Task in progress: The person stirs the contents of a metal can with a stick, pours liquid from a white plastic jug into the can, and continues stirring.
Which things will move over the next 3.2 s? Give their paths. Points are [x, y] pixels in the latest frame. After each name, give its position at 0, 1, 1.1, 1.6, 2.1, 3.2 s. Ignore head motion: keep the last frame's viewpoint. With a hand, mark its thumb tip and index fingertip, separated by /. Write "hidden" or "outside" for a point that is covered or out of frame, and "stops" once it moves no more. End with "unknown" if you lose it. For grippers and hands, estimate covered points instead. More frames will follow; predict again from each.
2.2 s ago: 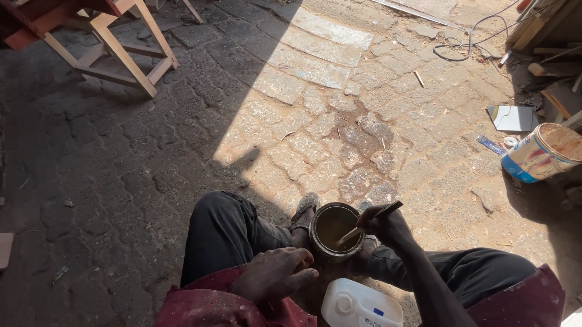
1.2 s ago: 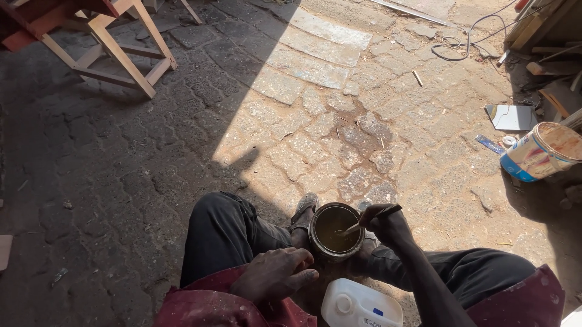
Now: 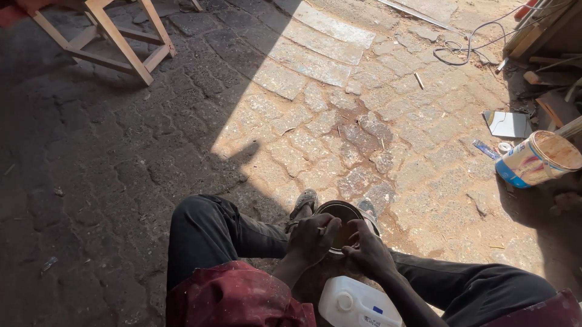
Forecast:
wooden stirring stick: [322, 232] [317, 223] [318, 221] [315, 216] [311, 207] [301, 195]
white plastic jug: [359, 306] [355, 316] [354, 314] [352, 292] [373, 271] [365, 242]
left hand: [339, 225]/[339, 228] [323, 212]/[327, 221] [324, 211]/[328, 219] [318, 204]/[324, 214] [315, 193]/[320, 203] [308, 180]/[313, 188]
right hand: [344, 258]/[341, 233] [344, 235]/[334, 235] [351, 217]/[335, 217] [355, 248]/[354, 248] [361, 236]/[374, 239] [352, 223]/[359, 229]

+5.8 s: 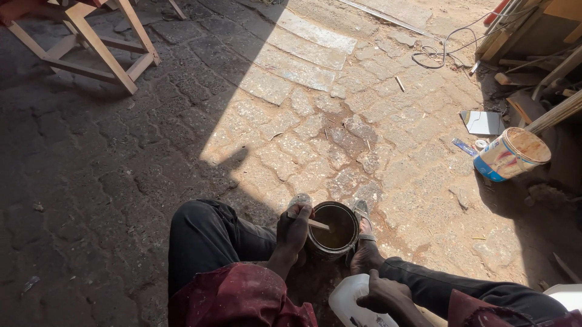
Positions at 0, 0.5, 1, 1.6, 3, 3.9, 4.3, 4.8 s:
wooden stirring stick: [311, 222] [317, 218] [321, 222] [375, 244] [370, 225] [378, 223] stops
white plastic jug: [361, 305] [361, 285] [357, 290] [368, 291] stops
left hand: [308, 207]/[314, 216] [313, 204]/[321, 212] [327, 212]/[328, 214] [330, 228]/[324, 208] [232, 266]/[196, 242] stops
right hand: [360, 305]/[375, 286] [360, 221]/[353, 217] [348, 263]/[353, 247] [361, 239]/[356, 245] [357, 223]/[354, 225] [366, 220]/[363, 225] stops

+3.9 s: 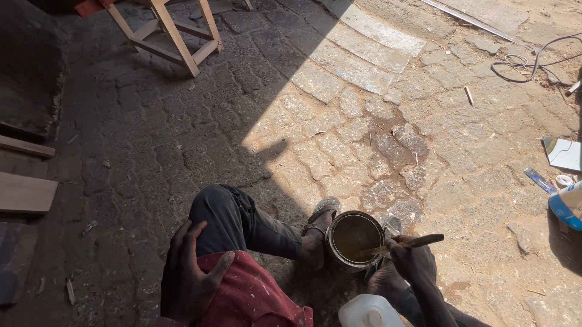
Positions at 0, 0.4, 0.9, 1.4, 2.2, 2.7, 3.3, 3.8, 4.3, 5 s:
wooden stirring stick: [401, 245] [403, 246] [401, 246] [402, 246] [387, 250] [391, 249] [387, 252] [389, 250] [396, 249] [387, 250]
right hand: [387, 239]/[384, 243] [386, 237]/[383, 241] [384, 238]/[381, 240] [384, 239]/[380, 241] [372, 246]/[369, 248] [375, 246]/[372, 250] [370, 246]/[368, 248] [371, 248]/[368, 250] [379, 246]/[376, 248] [371, 244]/[368, 245]

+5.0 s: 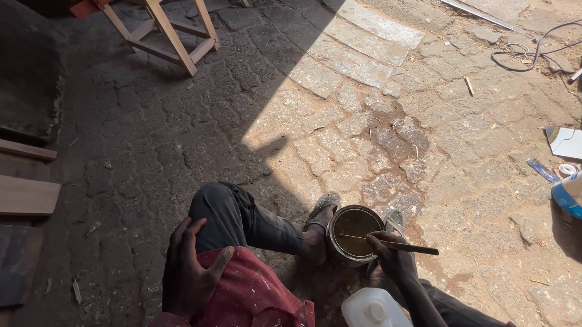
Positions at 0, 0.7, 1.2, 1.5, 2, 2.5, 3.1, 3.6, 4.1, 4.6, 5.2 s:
wooden stirring stick: [389, 243] [399, 241] [394, 243] [400, 240] [401, 241] [403, 239] [398, 242] stops
right hand: [372, 237]/[370, 239] [380, 233]/[377, 234] [375, 234]/[372, 235] [384, 236]/[382, 239] [386, 238]/[382, 240] [387, 235]/[384, 238] [380, 239]/[377, 241] [384, 238]/[381, 240] [385, 236]/[382, 237] [385, 235]/[382, 238] [382, 241]/[379, 242]

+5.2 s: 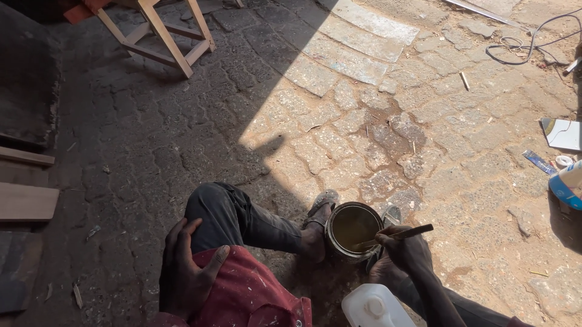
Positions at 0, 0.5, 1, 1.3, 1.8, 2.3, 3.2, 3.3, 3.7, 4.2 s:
wooden stirring stick: [394, 237] [394, 236] [401, 234] [394, 237] [395, 236] [394, 234] [391, 237] [391, 237] [391, 242] [441, 262]
left hand: [225, 248]/[201, 222] [224, 249]/[200, 222] [225, 249]/[201, 221] [224, 249]/[200, 222] [224, 249]/[200, 222] [225, 249]/[200, 222] [225, 248]/[201, 222] [225, 248]/[201, 222] [225, 249]/[202, 222] [317, 202]/[313, 188]
right hand: [378, 236]/[375, 237] [378, 235]/[376, 235] [383, 232]/[381, 233] [374, 231]/[371, 231] [376, 231]/[373, 232] [375, 233]/[373, 234] [373, 237]/[371, 237] [373, 234]/[371, 235] [377, 238]/[374, 239] [414, 245]/[407, 248]

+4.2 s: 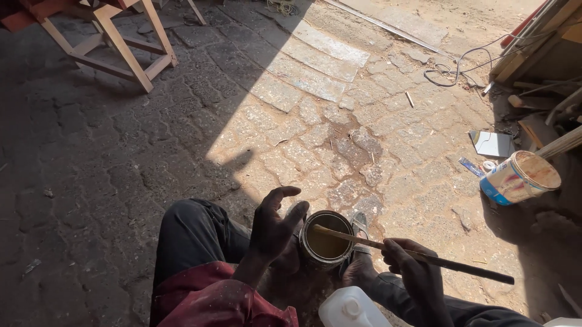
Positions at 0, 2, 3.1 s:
wooden stirring stick: [409, 253] [304, 253] [335, 261]
white plastic jug: [353, 311] [348, 308] outside
left hand: [303, 209]/[297, 196] [321, 250]/[319, 248] [334, 272]/[344, 256]
right hand: [386, 241]/[381, 245] [344, 276]/[348, 291] [338, 276]/[339, 254]

